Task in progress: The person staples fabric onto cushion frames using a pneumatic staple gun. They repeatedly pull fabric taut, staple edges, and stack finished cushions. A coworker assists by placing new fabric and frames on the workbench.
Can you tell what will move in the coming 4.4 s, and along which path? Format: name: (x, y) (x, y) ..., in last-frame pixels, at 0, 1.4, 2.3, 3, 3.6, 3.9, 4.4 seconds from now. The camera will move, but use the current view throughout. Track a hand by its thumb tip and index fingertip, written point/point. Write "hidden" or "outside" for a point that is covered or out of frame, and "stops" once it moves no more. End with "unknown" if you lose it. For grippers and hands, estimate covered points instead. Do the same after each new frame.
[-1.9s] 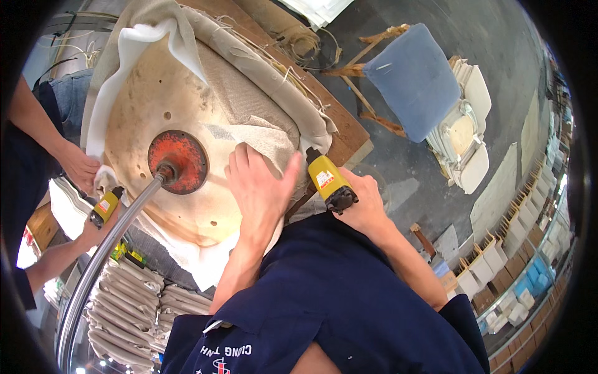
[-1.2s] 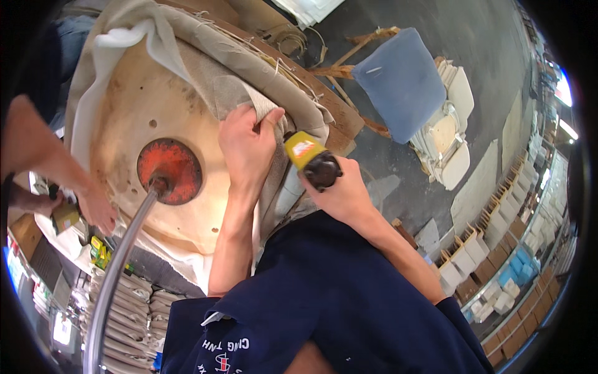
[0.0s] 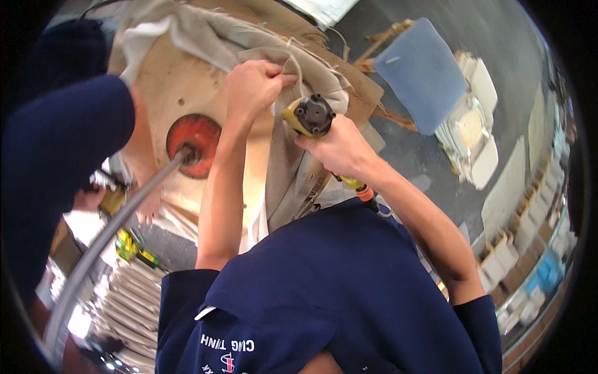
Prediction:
yellow pneumatic staple gun: (310, 118) (329, 114) (301, 224) (313, 219) (305, 203) (307, 180) (286, 163)
beige fabric seat cushion with plywood base: (213, 136) (221, 159) (205, 142) (207, 141) (208, 141) (202, 146) (198, 144)
left hand: (292, 78)/(282, 76) (293, 232)/(288, 226) (266, 193)/(260, 185) (269, 199)/(260, 194) (276, 198)/(268, 199) (281, 194)/(274, 199) (281, 189)/(275, 195)
right hand: (304, 139)/(311, 139) (337, 132)/(331, 111) (310, 238)/(317, 216) (323, 231)/(328, 213) (328, 198)/(327, 191) (329, 178)/(324, 166) (305, 164)/(300, 149)

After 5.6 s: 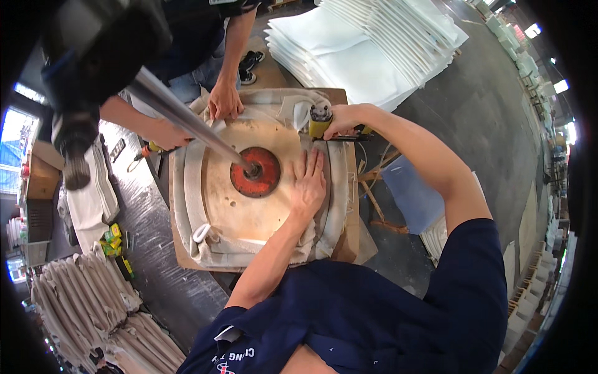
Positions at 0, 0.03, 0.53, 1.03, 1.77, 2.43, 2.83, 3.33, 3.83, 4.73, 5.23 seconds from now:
yellow pneumatic staple gun: (321, 121) (321, 120) (327, 141) (328, 166) (321, 203) (335, 260) (320, 269) (311, 254) (319, 265) (330, 253) (334, 243)
beige fabric seat cushion with plywood base: (259, 176) (258, 176) (258, 178) (260, 179) (262, 180) (267, 184) (269, 181) (270, 181) (274, 180) (275, 180) (270, 182)
left hand: (322, 174)/(320, 153) (320, 175)/(318, 154) (310, 176)/(305, 154) (308, 176)/(305, 154) (283, 227)/(283, 209) (307, 246)/(290, 239) (301, 227)/(301, 219) (300, 227)/(300, 223) (312, 226)/(295, 227) (315, 232)/(311, 209) (313, 208)/(318, 207)
right hand: (325, 139)/(335, 135) (326, 139)/(336, 136) (330, 160)/(340, 156) (329, 185)/(341, 180) (328, 220)/(338, 208) (331, 269)/(336, 259) (312, 277)/(324, 262) (306, 265)/(317, 255) (312, 275)/(323, 263) (320, 266)/(333, 250) (322, 250)/(328, 253)

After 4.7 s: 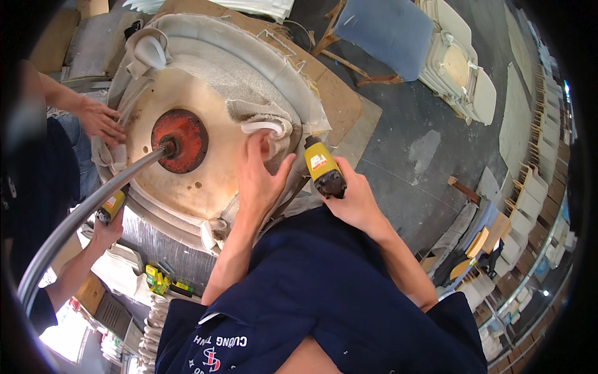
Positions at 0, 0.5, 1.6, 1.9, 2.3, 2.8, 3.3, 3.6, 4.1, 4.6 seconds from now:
yellow pneumatic staple gun: (323, 168) (322, 152) (285, 141) (276, 127) (312, 135) (296, 116) (295, 88) (296, 90) (295, 100) (288, 124)
beige fabric seat cushion with plywood base: (201, 136) (201, 138) (199, 141) (196, 146) (194, 154) (189, 150) (189, 147) (187, 147) (187, 152) (186, 152)
left hand: (290, 154)/(267, 131) (270, 126)/(276, 122) (270, 112)/(268, 110) (272, 104)/(274, 100) (271, 178)/(241, 150) (279, 163)/(244, 138) (280, 141)/(248, 122) (309, 158)/(298, 124) (294, 168)/(277, 134) (288, 174)/(266, 141)
right hand: (320, 191)/(325, 164) (312, 171)/(322, 167) (283, 164)/(295, 162) (283, 148)/(295, 139) (308, 154)/(324, 159) (295, 139)/(312, 139) (297, 115)/(316, 115) (298, 113)/(314, 114) (292, 124)/(314, 125) (285, 148)/(308, 148)

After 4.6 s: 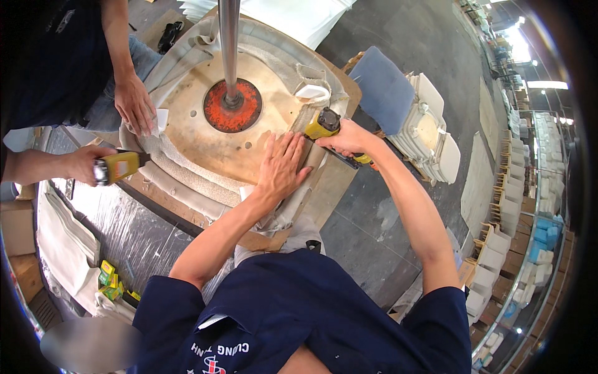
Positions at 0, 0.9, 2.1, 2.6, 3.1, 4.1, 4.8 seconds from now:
yellow pneumatic staple gun: (323, 125) (309, 153) (293, 193) (286, 212) (331, 222) (401, 92) (390, 97)
beige fabric seat cushion with plywood base: (234, 120) (235, 126) (235, 131) (237, 127) (240, 122) (254, 112) (243, 124)
left hand: (311, 167)/(301, 136) (297, 197)/(290, 165) (272, 219)/(272, 186) (258, 222)/(253, 194) (305, 178)/(304, 156) (288, 191)/(276, 164) (307, 183)/(289, 161)
right hand: (317, 143)/(333, 148) (308, 170)/(316, 167) (291, 203)/(301, 196) (294, 217)/(298, 207) (323, 230)/(324, 211) (387, 97)/(392, 95) (320, 71)/(317, 72)

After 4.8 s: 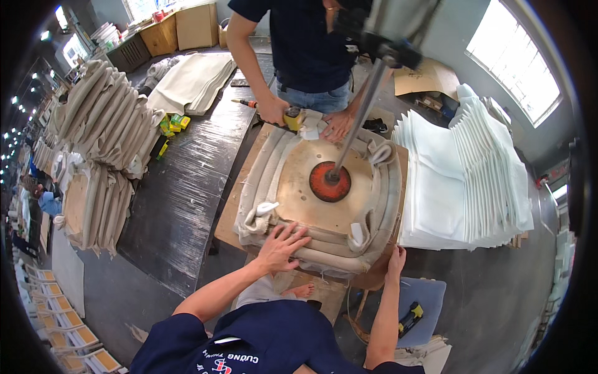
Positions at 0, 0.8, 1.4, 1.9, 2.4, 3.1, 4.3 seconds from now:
left hand: (296, 263)/(308, 239) (276, 242)/(283, 215) (270, 234)/(280, 208) (273, 233)/(281, 209) (272, 235)/(280, 212) (268, 241)/(277, 220) (278, 248)/(287, 225)
right hand: (395, 246)/(393, 245) (375, 250)/(396, 244) (363, 241)/(386, 243) (366, 239)/(388, 242) (365, 237)/(385, 239) (352, 233)/(368, 230) (361, 239)/(374, 231)

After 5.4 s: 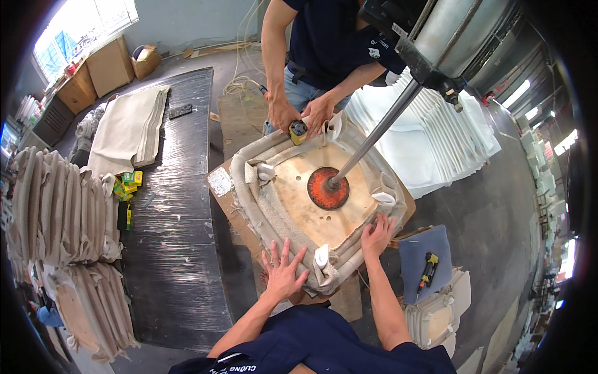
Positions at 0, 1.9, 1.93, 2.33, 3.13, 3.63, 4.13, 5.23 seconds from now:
beige fabric seat cushion with plywood base: (318, 198) (329, 202) (329, 205) (261, 340) (198, 321) (198, 318) (196, 318) (175, 341)
right hand: (370, 226)/(379, 215) (384, 239)/(396, 227) (383, 236)/(396, 225) (318, 267)/(308, 244) (208, 309)/(193, 294) (166, 340)/(161, 333) (172, 277)/(173, 269) (194, 285)/(191, 274)

